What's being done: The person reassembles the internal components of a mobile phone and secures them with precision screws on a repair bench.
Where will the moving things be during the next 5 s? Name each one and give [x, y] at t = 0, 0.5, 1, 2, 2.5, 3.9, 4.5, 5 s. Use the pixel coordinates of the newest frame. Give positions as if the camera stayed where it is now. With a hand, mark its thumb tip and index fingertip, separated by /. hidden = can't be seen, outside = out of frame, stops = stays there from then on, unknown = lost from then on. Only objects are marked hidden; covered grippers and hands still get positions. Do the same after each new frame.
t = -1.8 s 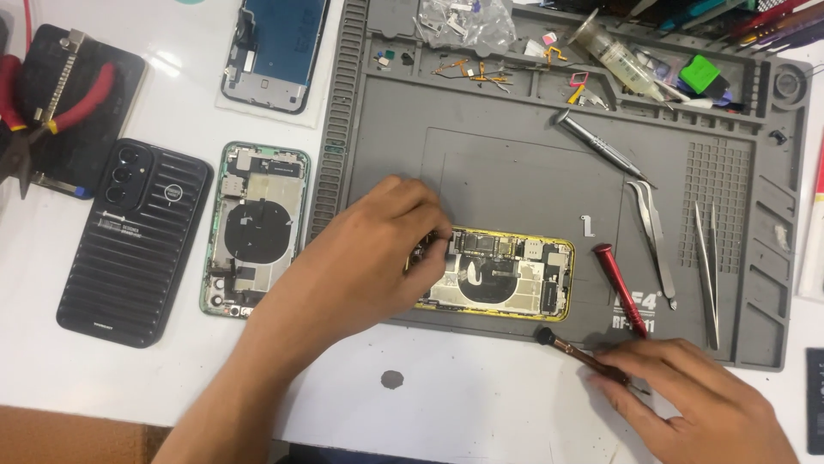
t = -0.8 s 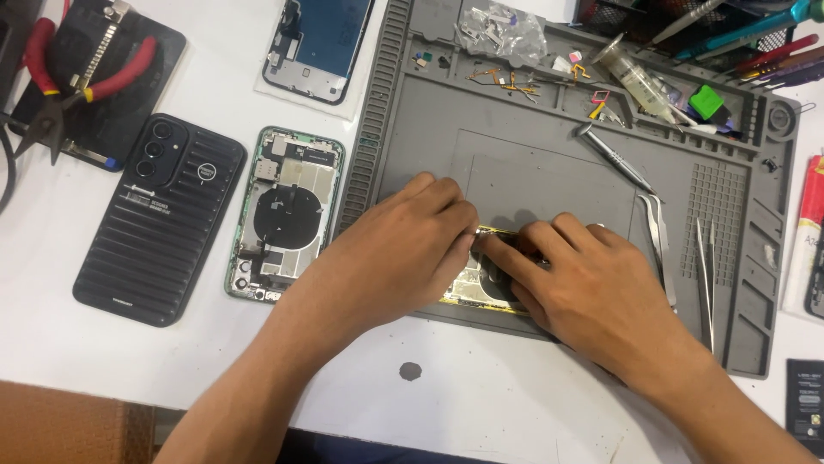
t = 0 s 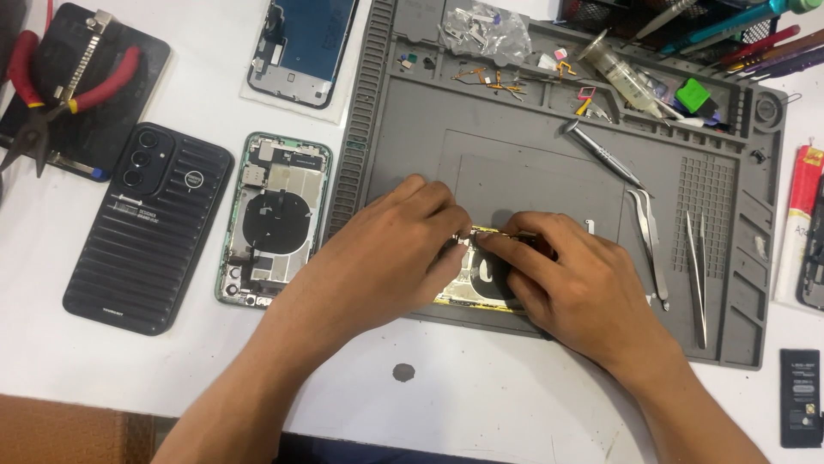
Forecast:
left hand: [460, 246]/[457, 239] [461, 248]/[461, 241] [462, 258]/[470, 230] [463, 240]/[462, 224] [462, 246]/[452, 235] [452, 271]/[458, 242] [466, 258]/[465, 235] [461, 251]/[468, 234]
right hand: [520, 256]/[488, 239] [525, 255]/[492, 240] [530, 241]/[511, 237] [523, 251]/[495, 245] [521, 256]/[486, 243] [510, 249]/[496, 238] [511, 250]/[491, 242] [516, 253]/[486, 237]

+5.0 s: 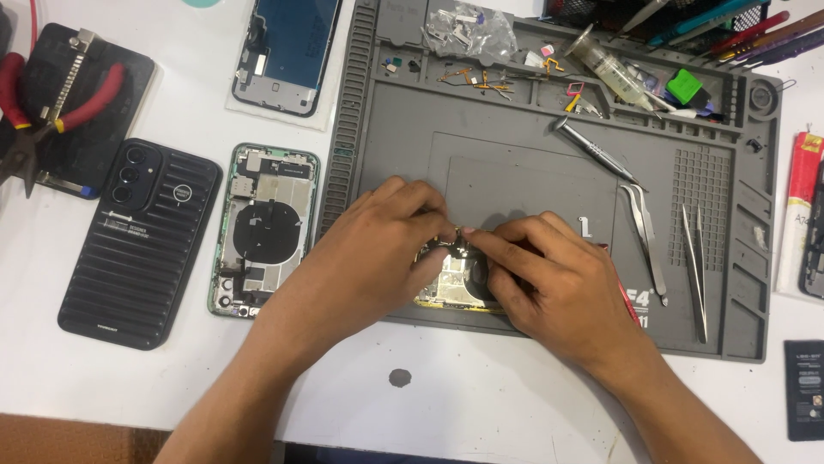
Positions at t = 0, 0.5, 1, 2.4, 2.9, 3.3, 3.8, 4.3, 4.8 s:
left hand: [446, 253]/[453, 235] [445, 249]/[451, 244] [447, 249]/[450, 240] [462, 297]/[454, 260] [467, 302]/[454, 257] [474, 312]/[447, 260] [454, 312]/[437, 276] [437, 291]/[426, 269] [431, 287]/[425, 258]
right hand: [501, 253]/[471, 238] [498, 256]/[462, 231] [516, 259]/[479, 248] [523, 253]/[489, 243] [504, 258]/[481, 251] [508, 262]/[485, 252] [512, 259]/[486, 251] [515, 257]/[486, 252] [509, 258]/[483, 252]

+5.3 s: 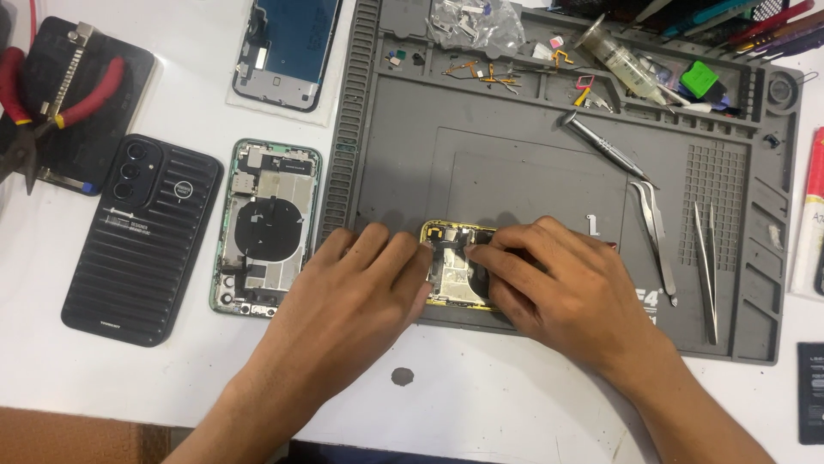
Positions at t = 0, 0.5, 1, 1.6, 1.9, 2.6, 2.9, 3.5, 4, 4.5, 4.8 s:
left hand: [422, 279]/[412, 252] [400, 266]/[412, 252] [396, 254]/[401, 261] [402, 252]/[396, 268] [410, 256]/[396, 268] [410, 257]/[403, 270] [423, 267]/[417, 265] [456, 285]/[451, 247] [458, 288]/[455, 246] [460, 284]/[451, 250] [459, 279]/[444, 255]
right hand: [494, 255]/[475, 253] [460, 289]/[443, 280] [455, 300]/[439, 292] [452, 308]/[435, 287] [459, 307]/[435, 285] [472, 302]/[436, 286] [540, 241]/[532, 244] [513, 248]/[487, 237] [506, 261]/[487, 242] [520, 250]/[487, 244] [518, 252]/[487, 242]

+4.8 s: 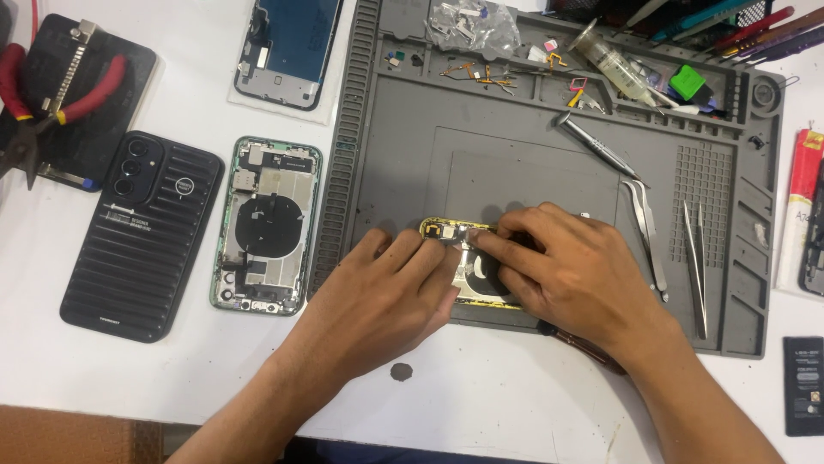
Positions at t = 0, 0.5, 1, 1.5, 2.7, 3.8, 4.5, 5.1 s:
left hand: [454, 278]/[439, 254] [456, 280]/[453, 240] [455, 284]/[453, 243] [474, 301]/[455, 247] [476, 318]/[467, 242] [473, 318]/[468, 246] [477, 316]/[468, 243] [479, 314]/[472, 241]
right hand: [511, 252]/[481, 241] [503, 258]/[477, 237] [481, 225]/[484, 232] [475, 232]/[481, 241] [482, 228]/[478, 238] [488, 229]/[479, 235] stops

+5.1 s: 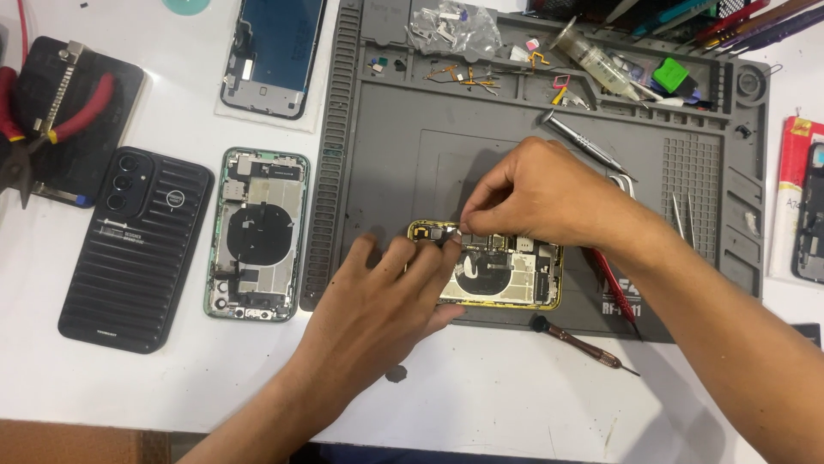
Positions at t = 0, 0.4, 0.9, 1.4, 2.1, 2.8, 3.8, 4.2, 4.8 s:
left hand: [464, 309]/[452, 237] [466, 311]/[458, 238] [463, 310]/[454, 239] [465, 305]/[452, 234] [456, 306]/[440, 253] [458, 310]/[437, 251] stops
right hand: [470, 223]/[463, 230] [474, 223]/[464, 229] [477, 223]/[464, 234] [471, 217]/[462, 226] [459, 241]/[459, 231] [467, 258]/[457, 228] [468, 250]/[468, 236] [459, 240]/[472, 240] [457, 243]/[464, 244]

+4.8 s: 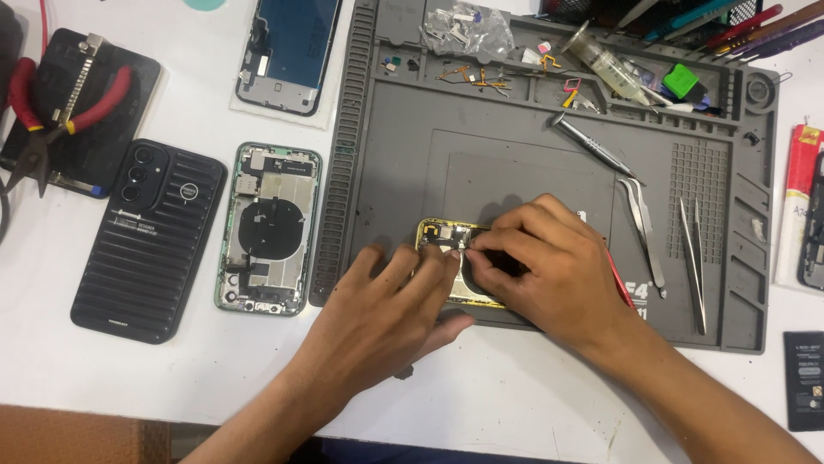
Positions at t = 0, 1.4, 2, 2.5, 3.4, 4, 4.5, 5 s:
left hand: [475, 317]/[444, 255] [482, 327]/[461, 251] [475, 309]/[448, 241] [478, 312]/[451, 246] [483, 321]/[464, 247] stops

